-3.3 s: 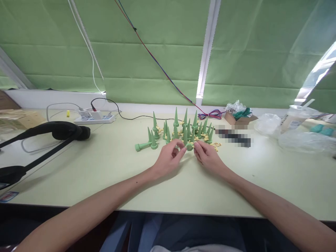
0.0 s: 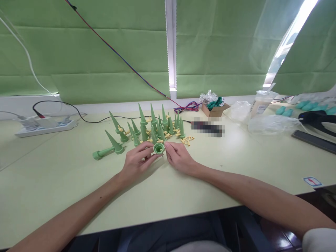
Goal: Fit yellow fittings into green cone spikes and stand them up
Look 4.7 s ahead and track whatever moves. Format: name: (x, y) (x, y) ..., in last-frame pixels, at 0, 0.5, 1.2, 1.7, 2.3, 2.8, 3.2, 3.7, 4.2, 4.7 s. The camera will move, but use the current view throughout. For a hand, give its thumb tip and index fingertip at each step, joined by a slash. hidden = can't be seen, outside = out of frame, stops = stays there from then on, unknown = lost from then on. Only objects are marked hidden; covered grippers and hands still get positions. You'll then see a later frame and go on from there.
left hand: (159, 154)/(153, 159) (154, 143)/(154, 159) (159, 151)/(154, 158) (157, 147)/(154, 152) (156, 150)/(155, 164) (159, 146)/(160, 161) (160, 148)/(156, 160) (161, 156)/(158, 158) (162, 156)/(157, 157) (161, 156)/(155, 160)
right hand: (165, 142)/(172, 157) (166, 142)/(172, 153) (162, 149)/(171, 157) (163, 144)/(170, 156) (163, 146)/(169, 155) (164, 147)/(170, 155) (164, 147)/(167, 156) (165, 145)/(170, 157) (165, 143)/(171, 158) (165, 141)/(170, 158)

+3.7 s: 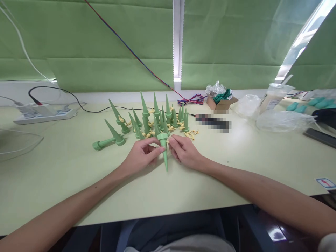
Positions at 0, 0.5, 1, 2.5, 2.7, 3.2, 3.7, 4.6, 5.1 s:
green cone spike: (164, 148) (164, 146) (164, 145) (161, 143) (161, 143) (161, 140) (159, 147) (164, 144) (156, 145)
left hand: (164, 150)/(160, 151) (165, 150)/(159, 150) (164, 149)/(158, 153) (164, 149)/(162, 152) (162, 148)/(158, 155) (155, 137)/(155, 153) (160, 142)/(162, 157) (164, 148)/(158, 151) (155, 135)/(159, 159)
right hand: (169, 138)/(174, 151) (169, 135)/(174, 152) (169, 134)/(174, 152) (167, 142)/(176, 153) (167, 140)/(175, 152) (167, 138)/(171, 148) (166, 143)/(171, 151) (168, 135)/(172, 152) (164, 143)/(168, 152)

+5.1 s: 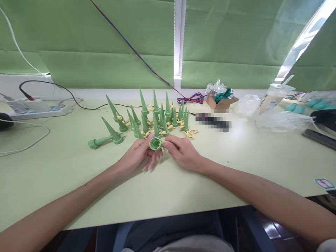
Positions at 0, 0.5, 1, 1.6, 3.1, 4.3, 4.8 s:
green cone spike: (155, 143) (157, 146) (160, 147) (160, 144) (162, 142) (158, 142) (157, 142)
left hand: (155, 133)/(159, 159) (159, 139)/(161, 158) (161, 142)/(157, 157) (165, 149)/(158, 157) (165, 145)/(164, 152) (162, 146)/(156, 146) (162, 144)/(156, 145)
right hand: (164, 142)/(168, 151) (164, 143)/(170, 151) (165, 144)/(171, 152) (166, 142)/(175, 154) (156, 155)/(172, 157) (194, 128)/(193, 132) (198, 125)/(196, 128)

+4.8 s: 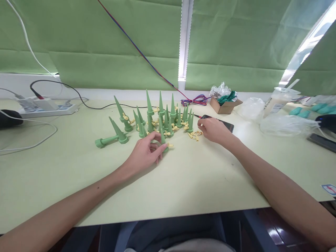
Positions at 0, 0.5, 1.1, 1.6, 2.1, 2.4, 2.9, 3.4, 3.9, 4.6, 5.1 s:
left hand: (168, 144)/(162, 145) (166, 142)/(161, 139) (168, 146)/(162, 150) (165, 142)/(158, 149) (165, 143)/(158, 149) (167, 144)/(159, 151) (168, 145)/(162, 150) (168, 146)/(164, 151) (168, 147)/(161, 153) (168, 147)/(161, 153) (167, 145)/(158, 153)
right hand: (202, 127)/(200, 129) (203, 133)/(202, 133) (193, 132)/(193, 133) (180, 140)/(182, 144) (179, 143)/(180, 146) (177, 145)/(177, 148) (175, 148)/(174, 148) (175, 146)/(176, 149) (175, 143)/(179, 152) (173, 145)/(175, 151) (173, 147)/(173, 147)

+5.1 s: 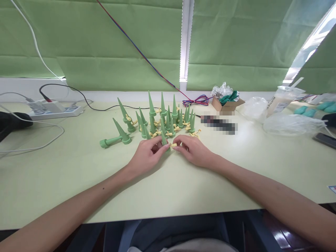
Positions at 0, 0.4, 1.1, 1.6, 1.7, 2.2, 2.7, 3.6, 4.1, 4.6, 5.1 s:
green cone spike: (165, 142) (166, 142) (165, 142) (166, 142) (166, 142) (167, 143) (165, 142) (168, 149) (168, 150) (167, 148) (171, 150)
yellow valve fitting: (172, 146) (173, 147) (173, 146) (173, 146) (173, 146) (173, 147) (172, 146) (174, 149) (174, 149) (173, 149) (176, 155)
left hand: (169, 145)/(160, 153) (170, 147)/(163, 153) (170, 146)/(162, 154) (171, 147)/(163, 154) (170, 146)/(161, 153) (171, 147)/(166, 153) (169, 146)/(161, 153) (169, 150)/(173, 148) (170, 151)/(174, 149) (172, 151)/(170, 152) (175, 154)/(164, 160)
right hand: (175, 147)/(175, 147) (176, 146)/(177, 151) (175, 147)/(176, 149) (175, 145)/(180, 152) (173, 148)/(176, 149) (175, 147)/(183, 154) (174, 149)/(175, 148) (177, 148)/(178, 150) (177, 149)/(177, 152) (176, 148)/(179, 153) (174, 148)/(173, 146)

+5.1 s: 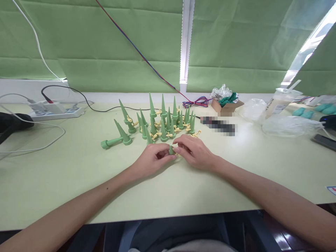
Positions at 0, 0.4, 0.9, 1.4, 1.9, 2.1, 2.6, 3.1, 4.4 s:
green cone spike: (172, 151) (174, 151) (193, 135) (202, 122) (198, 123) (198, 122) stops
yellow valve fitting: (177, 155) (185, 150) (195, 142) hidden hidden hidden hidden hidden hidden
left hand: (176, 155)/(165, 161) (177, 158)/(171, 163) (173, 153)/(172, 154) (173, 155)/(174, 158) (174, 159)/(176, 163) (173, 160)/(176, 165) (176, 165)/(178, 170) (175, 165)/(177, 171) (114, 130)/(112, 128)
right hand: (175, 149)/(174, 147) (175, 150)/(176, 151) (195, 127)/(200, 133) (205, 114)/(207, 119) (201, 117)/(202, 121) (200, 119)/(201, 122) (199, 120)/(200, 122) (199, 122)/(199, 121) (196, 128)/(198, 127)

